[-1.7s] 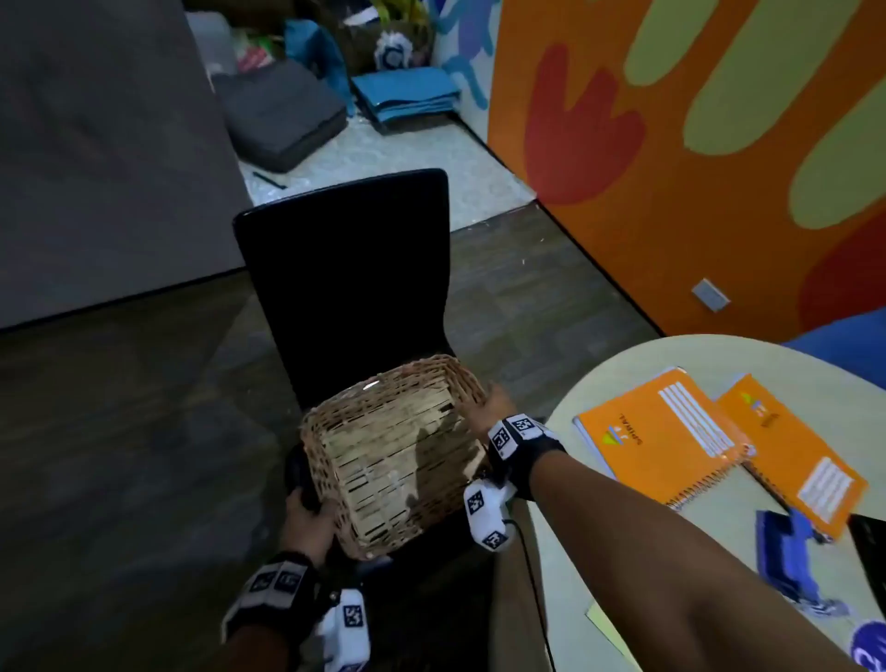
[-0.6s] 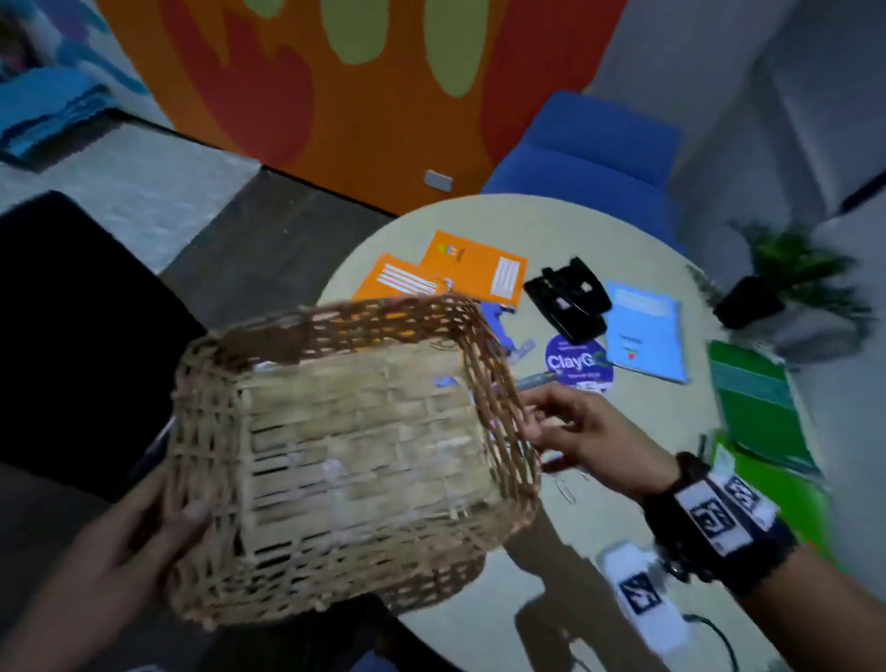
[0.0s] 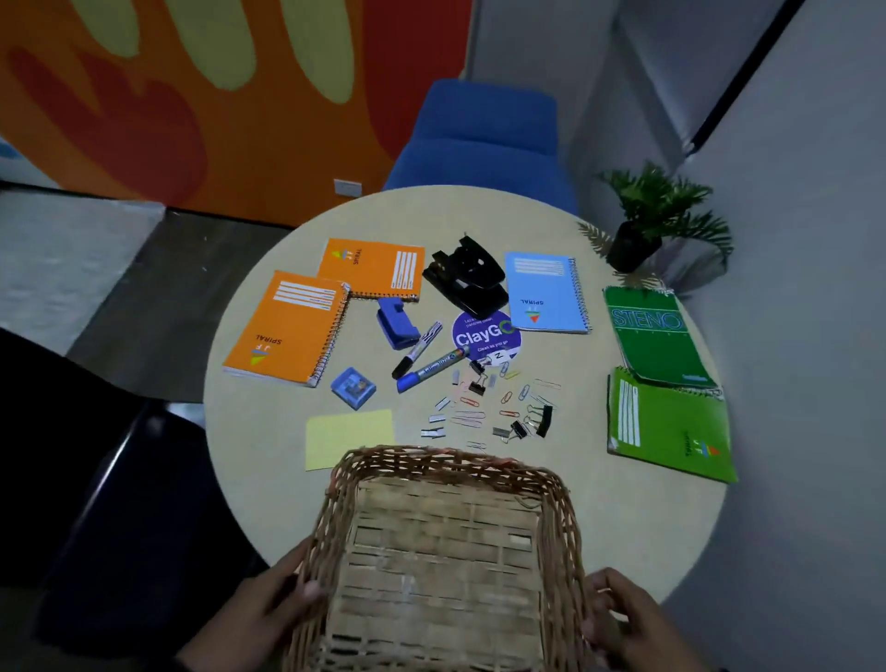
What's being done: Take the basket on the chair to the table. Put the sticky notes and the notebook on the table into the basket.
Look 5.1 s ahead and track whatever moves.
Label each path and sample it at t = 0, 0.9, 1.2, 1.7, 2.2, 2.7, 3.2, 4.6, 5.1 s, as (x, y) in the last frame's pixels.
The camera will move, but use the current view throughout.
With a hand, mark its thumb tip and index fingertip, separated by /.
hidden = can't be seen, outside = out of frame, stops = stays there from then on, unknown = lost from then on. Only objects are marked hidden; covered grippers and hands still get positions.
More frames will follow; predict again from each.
yellow sticky note pad: (349, 436) (349, 436) (360, 427) (382, 521) (386, 588) (393, 590) stops
light green spiral notebook: (671, 427) (671, 427) (667, 419) (673, 397) (701, 422) (526, 568) (492, 593) (483, 594) (483, 594)
dark green steno notebook: (658, 337) (658, 337) (658, 337) (658, 337) (658, 337) (658, 337) (658, 337) (661, 495) (642, 543)
large orange spiral notebook: (287, 328) (287, 328) (287, 328) (287, 328) (287, 328) (287, 328) (287, 328) (245, 409) (262, 422)
left hand: (325, 585)/(330, 525) (348, 446)/(337, 413) (337, 443)/(327, 421) (372, 529)/(372, 473) (350, 572)/(356, 574) (456, 536)/(463, 493) (464, 561)/(451, 541) (238, 433)/(193, 436) unknown
right hand: (581, 626)/(588, 611) (560, 403)/(578, 390) (644, 452)/(654, 437) (658, 425)/(673, 409) (679, 467)/(700, 468) (567, 556)/(556, 542) (636, 434)/(647, 430) (652, 525)/(691, 532) (679, 622)/(690, 608)

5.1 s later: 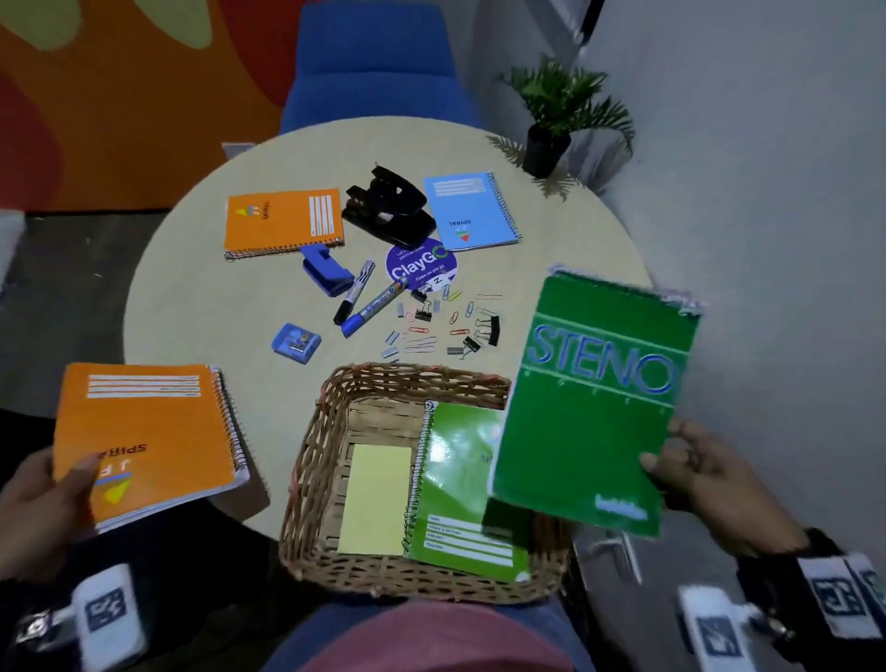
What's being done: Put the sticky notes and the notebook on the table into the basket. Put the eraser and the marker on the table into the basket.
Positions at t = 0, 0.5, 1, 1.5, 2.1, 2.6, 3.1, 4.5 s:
dark green steno notebook: (595, 402) (484, 479) (543, 509) stops
large orange spiral notebook: (206, 393) (244, 391) (466, 483) (483, 499) (474, 486) stops
small blue eraser: (296, 342) (296, 342) (296, 342) (296, 342) (296, 342) (308, 343) (389, 423) hidden
blue-capped marker: (372, 308) (372, 308) (372, 308) (372, 308) (372, 308) (372, 308) (372, 308) (339, 515)
right hand: (634, 454)/(642, 440) (536, 503)/(549, 485) (555, 491)/(542, 476) (532, 567)/(529, 507) (493, 412)/(491, 385) (475, 318)/(474, 299) (453, 312)/(451, 292) (351, 463)/(332, 461)

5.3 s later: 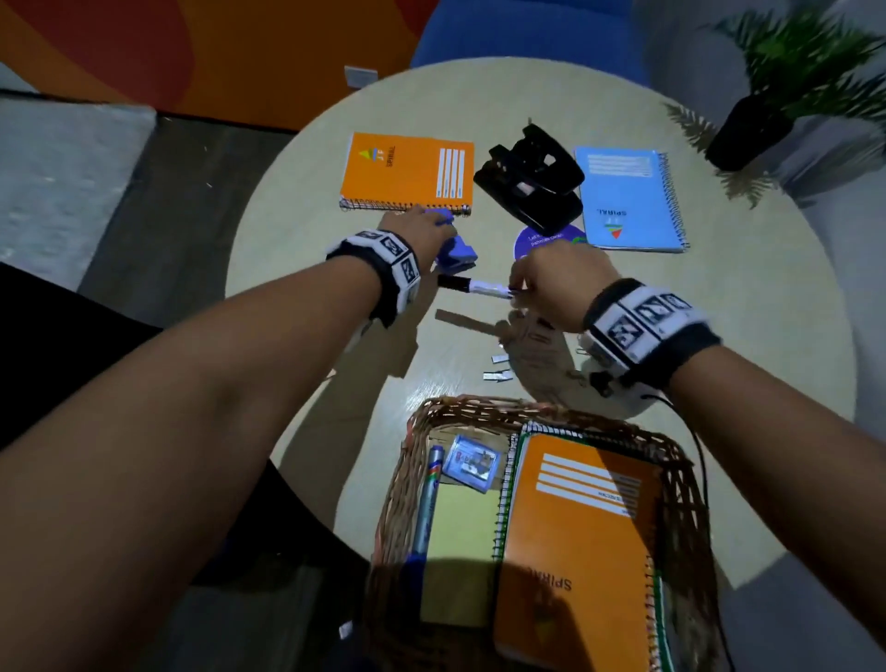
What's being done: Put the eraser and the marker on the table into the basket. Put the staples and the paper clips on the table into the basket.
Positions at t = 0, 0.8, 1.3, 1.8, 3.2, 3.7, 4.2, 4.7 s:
black-capped marker: (476, 287) (440, 548) stops
blue stapler: (454, 249) (472, 359) (515, 461) (538, 458) stops
large black binder clip: (636, 364) (636, 364) (636, 364) (639, 363) hidden (616, 539) stops
small black binder clip: hidden hidden hidden hidden (657, 377) (657, 377) (633, 365) (648, 537)
left hand: (427, 259)/(449, 226) (472, 333)/(436, 335) (496, 469)/(488, 437) (500, 326)/(494, 312) (498, 318)/(502, 300) (594, 483)/(607, 489) (502, 353)/(481, 341) (524, 319)/(521, 313)
right hand: (514, 300)/(515, 295) (472, 516)/(461, 508) (620, 545)/(596, 521) (664, 373)/(647, 357) (677, 407)/(663, 364) (706, 409)/(692, 390) (635, 374)/(632, 368) (657, 516)/(641, 476)

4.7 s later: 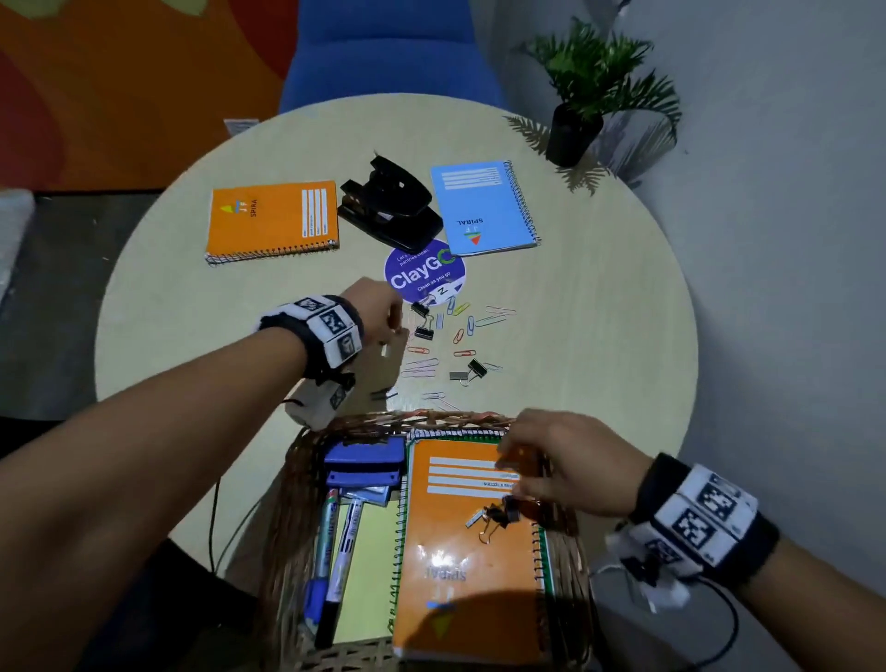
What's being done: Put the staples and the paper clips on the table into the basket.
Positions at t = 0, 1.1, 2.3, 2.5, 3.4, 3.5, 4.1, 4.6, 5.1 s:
small black binder clip: (476, 369) (509, 425) (507, 504) stops
small black binder clip: (511, 510) (524, 526) stops
strip of staples: hidden (392, 397) (439, 538) stops
orange paper clip: (464, 353) (464, 353) (464, 353) (464, 353) (464, 353) (470, 353) (478, 351) (511, 488) (511, 488)
left hand: (390, 337)/(388, 331) (386, 403)/(371, 385) (384, 369)/(392, 367) (387, 384)/(387, 373) (421, 379)/(424, 386) (439, 424)/(442, 433) (404, 367)/(403, 361) (412, 369)/(408, 362) (409, 362)/(402, 366)
right hand: (511, 490)/(499, 456) (510, 434)/(508, 411) (507, 364)/(511, 367) (524, 417)/(521, 422) (484, 356)/(480, 348) (482, 358)/(477, 351) (498, 352)/(500, 358) (530, 376)/(523, 371) (514, 321)/(512, 316)

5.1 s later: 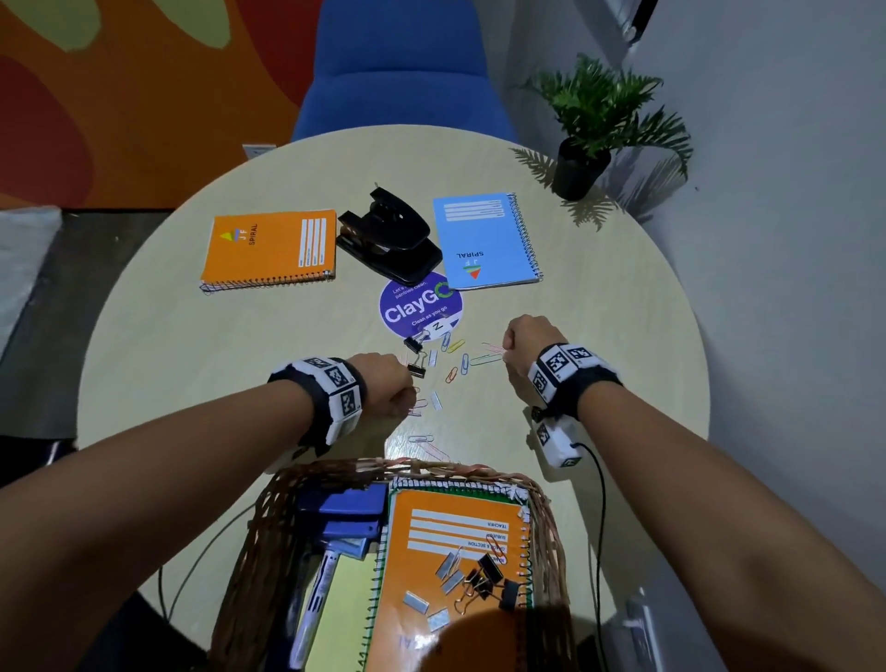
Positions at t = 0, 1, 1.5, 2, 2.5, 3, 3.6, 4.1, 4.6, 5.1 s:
left hand: (398, 402)/(391, 405) (388, 393)/(381, 394) (410, 393)/(395, 391) (418, 395)/(424, 389) (417, 503)/(429, 490) (415, 424)/(407, 417) (423, 421)/(416, 409) (416, 380)/(417, 373) (412, 461)/(425, 468) (355, 457)/(377, 446)
right hand: (512, 359)/(510, 354) (500, 513)/(490, 521) (496, 365)/(488, 357) (510, 367)/(508, 373) (492, 458)/(482, 457) (483, 380)/(475, 374) (480, 369)/(476, 367) (495, 385)/(479, 374) (511, 452)/(484, 448) (441, 438)/(421, 435)

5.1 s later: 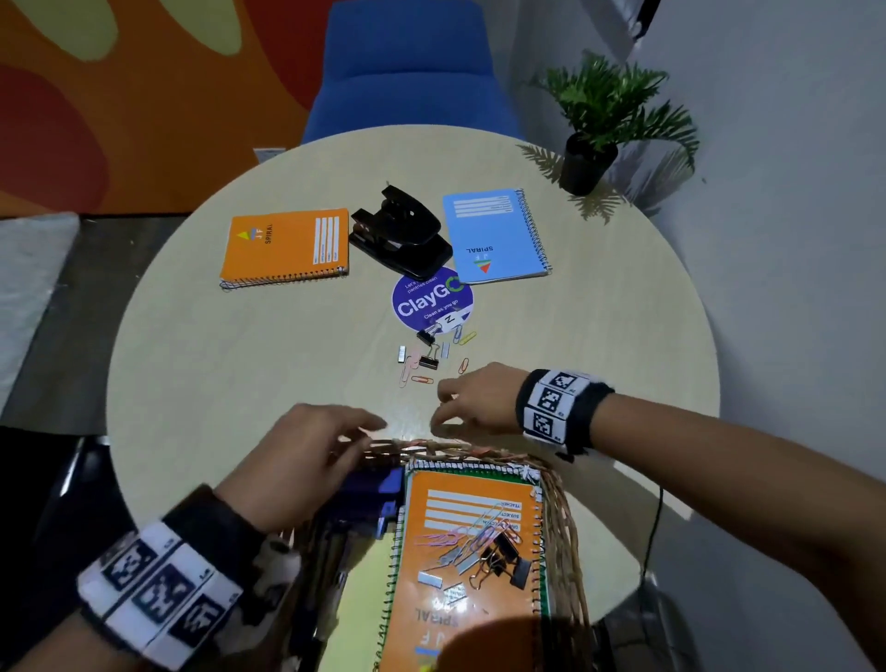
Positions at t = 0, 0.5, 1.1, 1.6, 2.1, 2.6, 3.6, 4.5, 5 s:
left hand: (375, 441)/(396, 432) (402, 370)/(389, 371) (410, 355)/(396, 353) (400, 370)/(402, 366) (424, 503)/(448, 494) (403, 346)/(402, 333) (421, 448)/(432, 451) (428, 354)/(399, 346) (396, 328)/(395, 326)
right hand: (455, 426)/(436, 424) (474, 420)/(478, 426) (534, 391)/(544, 392) (513, 447)/(505, 452) (478, 383)/(467, 377) (459, 392)/(452, 393) (513, 408)/(498, 393) (488, 342)/(489, 348) (524, 385)/(518, 391)

